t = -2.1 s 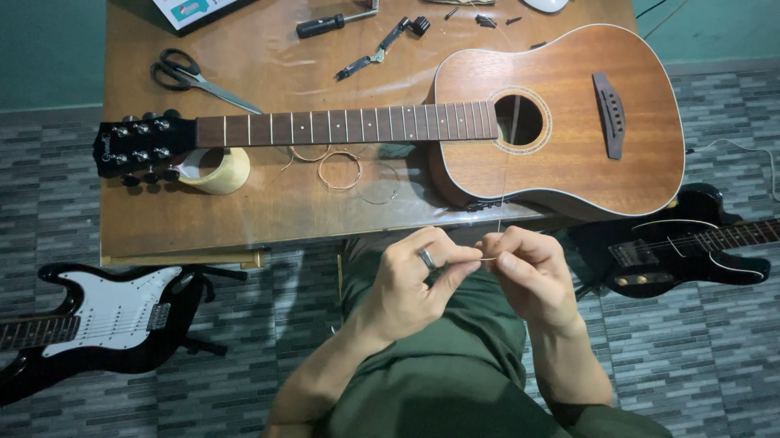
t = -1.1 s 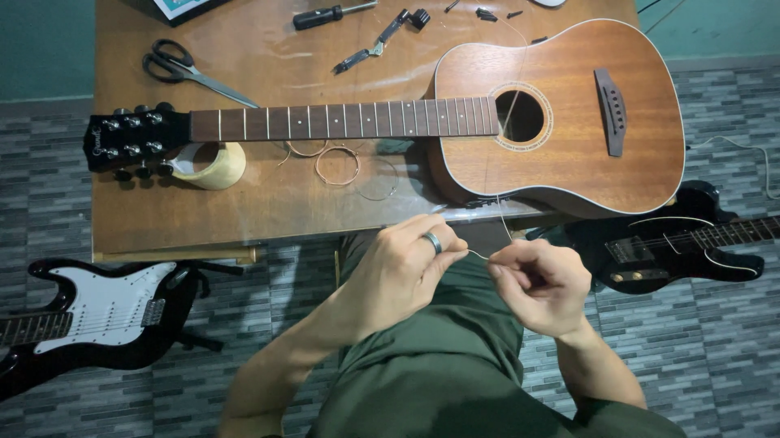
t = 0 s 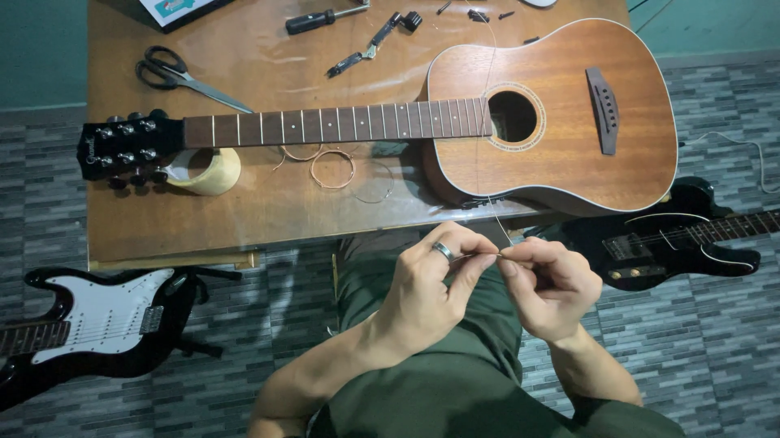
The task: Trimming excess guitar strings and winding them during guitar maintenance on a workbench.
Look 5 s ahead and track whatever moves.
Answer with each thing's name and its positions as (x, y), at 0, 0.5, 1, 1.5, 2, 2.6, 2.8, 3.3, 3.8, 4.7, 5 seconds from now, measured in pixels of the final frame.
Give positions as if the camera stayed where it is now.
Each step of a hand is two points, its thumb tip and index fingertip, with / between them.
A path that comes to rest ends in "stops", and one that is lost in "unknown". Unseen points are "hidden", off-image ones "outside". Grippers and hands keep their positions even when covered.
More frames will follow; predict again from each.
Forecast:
long thin guitar string: (501, 225) (490, 228) (497, 228) (511, 228) (518, 229) (502, 234) (500, 235) (508, 234) (523, 234) stops
left hand: (488, 254)/(492, 251) (492, 259)/(490, 259) (480, 262)/(483, 254) (479, 261)/(487, 265) (488, 263)/(496, 267) (455, 275)/(459, 280) (459, 270)/(465, 277) (470, 273)/(474, 273) (459, 270)/(460, 268) (482, 277)/(485, 274) (471, 255)/(473, 252)
right hand: (503, 256)/(502, 248) (505, 269)/(501, 266) (502, 273)/(497, 262) (498, 259)/(493, 252) (504, 263)/(500, 260) (484, 285)/(480, 280) (484, 283)/(480, 285) (489, 278)/(488, 273) (502, 273)/(510, 269) (498, 275)/(506, 277) (511, 260)/(507, 256)

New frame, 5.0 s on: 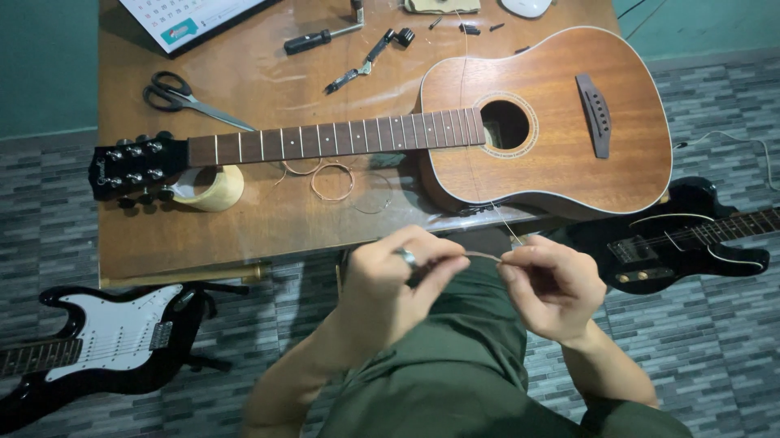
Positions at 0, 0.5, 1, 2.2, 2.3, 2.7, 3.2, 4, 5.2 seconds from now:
long thin guitar string: (512, 232) (508, 238) (499, 239) (478, 253) (478, 254) (486, 253) (479, 256) (483, 242) (484, 273)
left hand: (463, 257)/(464, 255) (466, 273)/(455, 257) (467, 272)/(465, 267) (469, 303)/(469, 304) (470, 306)/(470, 307) (472, 304)/(473, 291) (459, 315)/(463, 314) (433, 282)/(427, 285) (361, 197)/(381, 220)
right hand: (505, 262)/(500, 258) (489, 263)/(502, 261) (473, 265)/(474, 260) (483, 300)/(482, 295) (483, 307)/(481, 298) (490, 304)/(488, 297) (480, 307)/(478, 302) (449, 288)/(449, 283) (411, 277)/(406, 261)

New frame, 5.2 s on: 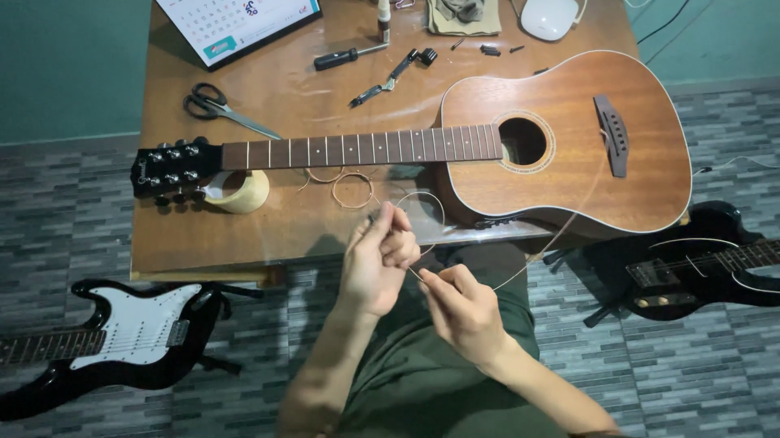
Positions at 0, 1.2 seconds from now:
long thin guitar string: (500, 286) (455, 331)
left hand: (385, 206)/(402, 229) (441, 245)/(446, 205)
right hand: (428, 286)/(424, 270) (459, 250)/(461, 254)

